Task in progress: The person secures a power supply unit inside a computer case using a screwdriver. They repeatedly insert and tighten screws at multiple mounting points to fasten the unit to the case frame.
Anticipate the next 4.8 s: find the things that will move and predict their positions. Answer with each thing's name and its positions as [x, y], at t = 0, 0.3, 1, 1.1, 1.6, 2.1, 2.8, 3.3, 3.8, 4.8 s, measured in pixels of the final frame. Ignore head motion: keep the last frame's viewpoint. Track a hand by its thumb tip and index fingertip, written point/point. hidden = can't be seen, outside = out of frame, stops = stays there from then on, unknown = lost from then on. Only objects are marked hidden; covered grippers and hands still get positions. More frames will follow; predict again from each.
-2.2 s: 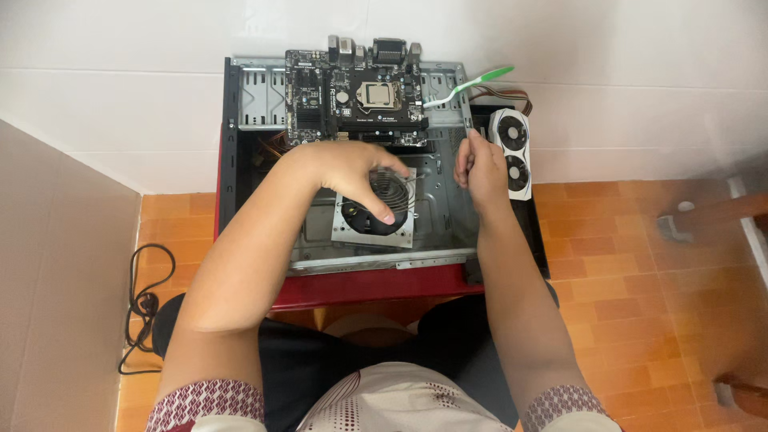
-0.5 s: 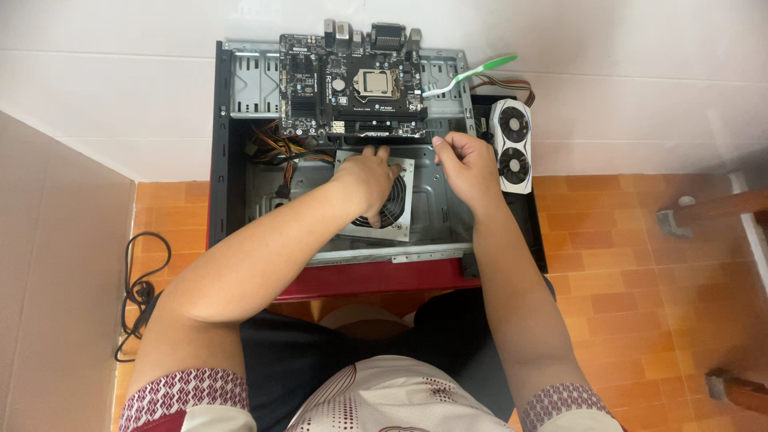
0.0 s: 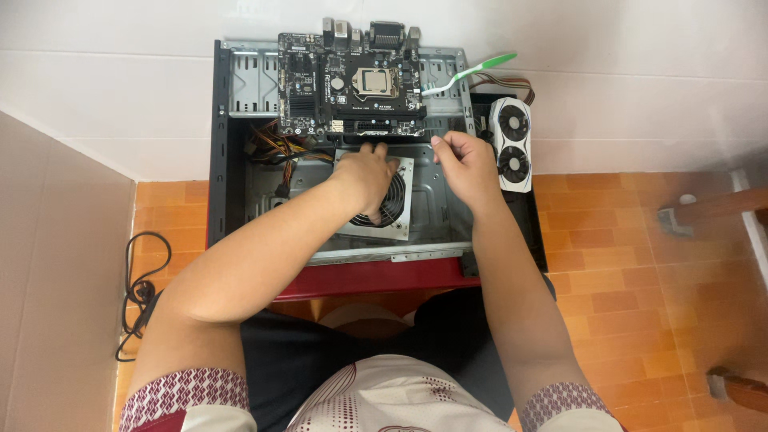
left hand: [375, 223]/[394, 165] [375, 246]/[405, 163] [373, 242]/[401, 158] [374, 241]/[401, 157] [396, 146]/[378, 140] [390, 141]/[368, 152] [399, 143]/[373, 151] [399, 145]/[380, 154] [397, 142]/[380, 150] [385, 148]/[377, 137]

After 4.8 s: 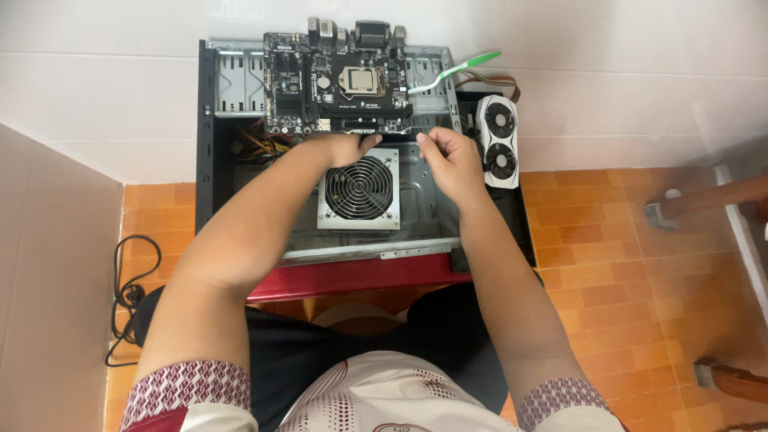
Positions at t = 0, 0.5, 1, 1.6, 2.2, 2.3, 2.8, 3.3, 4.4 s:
black-handled screwdriver: [390, 138] [393, 138] [404, 159] [432, 146] [550, 182] [551, 194] [498, 228] [486, 235] [489, 239]
left hand: [373, 145]/[365, 135] [381, 157]/[373, 156] [386, 171]/[394, 168] [407, 174]/[425, 155] [395, 142]/[402, 126] [394, 141]/[403, 123] [387, 129]/[394, 113] [394, 133]/[397, 118] [393, 130]/[396, 122]
right hand: [421, 137]/[422, 158] [423, 134]/[424, 154] [440, 125]/[434, 143] [440, 128]/[428, 134] [571, 160]/[558, 169] [554, 171]/[555, 174] [491, 231]/[490, 226] [480, 241]/[486, 240] [481, 246]/[490, 239]

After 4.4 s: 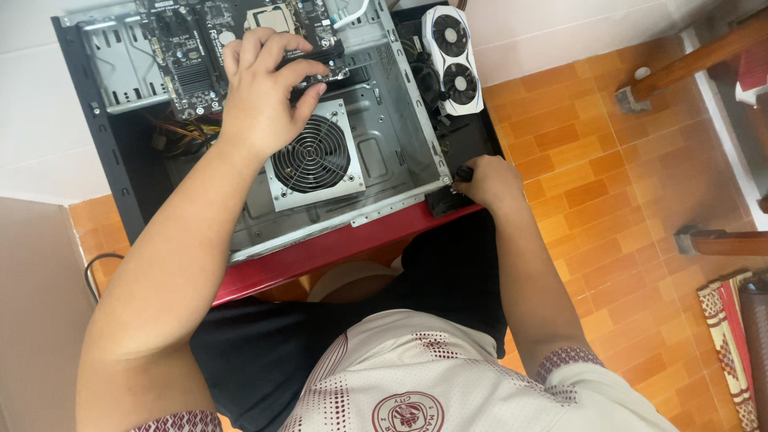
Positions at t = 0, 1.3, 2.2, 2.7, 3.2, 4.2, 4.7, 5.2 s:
black-handled screwdriver: [462, 175] [463, 182] [476, 153] [419, 117] [332, 91] [359, 71] stops
left hand: [323, 83]/[323, 74] [334, 147]/[344, 122] [310, 126]/[318, 107] [308, 125]/[316, 115] [321, 135]/[320, 99] [320, 81]/[322, 74] [322, 85]/[316, 84] [325, 86]/[319, 78]
right hand: [454, 186]/[463, 175] [453, 193]/[467, 177] [461, 162]/[474, 149] [395, 118]/[398, 113] [318, 99]/[317, 94] [331, 72]/[332, 68] [328, 72]/[337, 83] [326, 76]/[334, 82]

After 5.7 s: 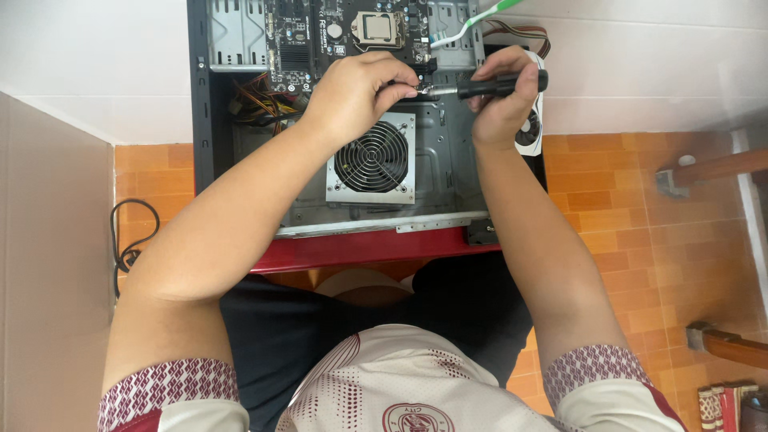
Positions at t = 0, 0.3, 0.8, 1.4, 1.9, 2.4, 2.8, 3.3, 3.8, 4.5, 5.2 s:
black-handled screwdriver: [486, 86] [480, 85] [474, 87] [465, 93] [461, 87] [456, 89] [437, 90] [421, 95] [423, 97] [420, 96] [417, 93]
small silver screw: [421, 91] [423, 90] [422, 95] [422, 108] [421, 108] [419, 110] hidden hidden hidden hidden hidden
left hand: [415, 88]/[414, 80] [418, 89]/[415, 83] [418, 96]/[415, 90] [417, 113]/[418, 105] [418, 115]/[418, 107] [413, 116]/[417, 113] [405, 125]/[410, 124] [405, 124]/[401, 129] [401, 127]/[398, 130] [395, 127]/[395, 134] [415, 115]/[395, 107]
right hand: [532, 65]/[483, 75] [514, 62]/[481, 77] [502, 63]/[474, 80] [479, 66]/[457, 89] [471, 59]/[451, 88] [460, 62]/[446, 89] [413, 79]/[426, 88] [421, 76]/[409, 93] [412, 81]/[413, 94] [409, 81]/[415, 97] [406, 80]/[417, 98]

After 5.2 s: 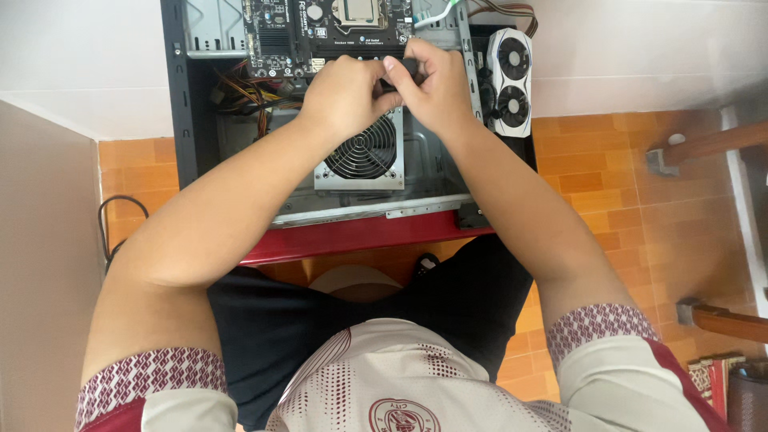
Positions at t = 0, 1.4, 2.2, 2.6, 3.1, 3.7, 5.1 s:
left hand: [400, 98]/[380, 90] [403, 97]/[392, 84] [405, 98]/[406, 83] [418, 107]/[399, 89] [418, 107]/[404, 83] [418, 116]/[404, 89] [413, 104]/[394, 89]
right hand: [388, 61]/[401, 80] [395, 69]/[413, 72] [405, 67]/[411, 67] [398, 71]/[422, 75] [402, 74]/[421, 77] [401, 74]/[423, 78] [398, 77]/[415, 80]

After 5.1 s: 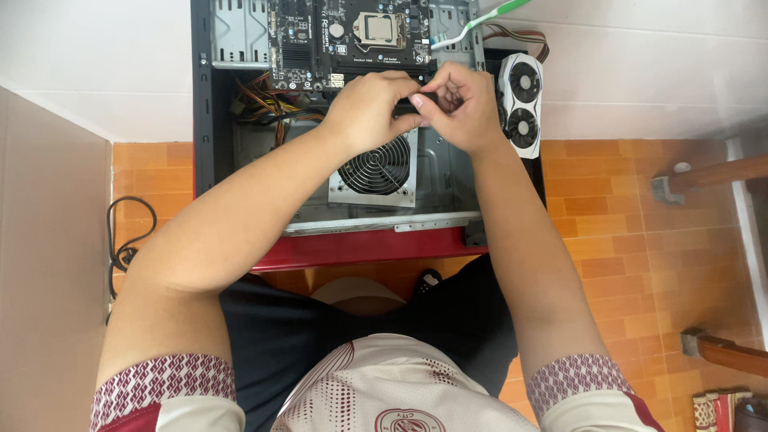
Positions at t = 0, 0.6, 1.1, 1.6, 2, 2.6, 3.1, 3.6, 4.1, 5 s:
left hand: [427, 122]/[409, 106] [429, 127]/[412, 109] [426, 128]/[408, 118] [385, 218]/[400, 111] stops
right hand: [414, 96]/[430, 99] [417, 99]/[433, 100] [416, 105]/[428, 100] [415, 116]/[423, 108] [412, 108]/[424, 104] [415, 96]/[428, 99] [413, 117]/[417, 106] [415, 124]/[424, 106] [415, 118]/[426, 103] [416, 108]/[431, 99]

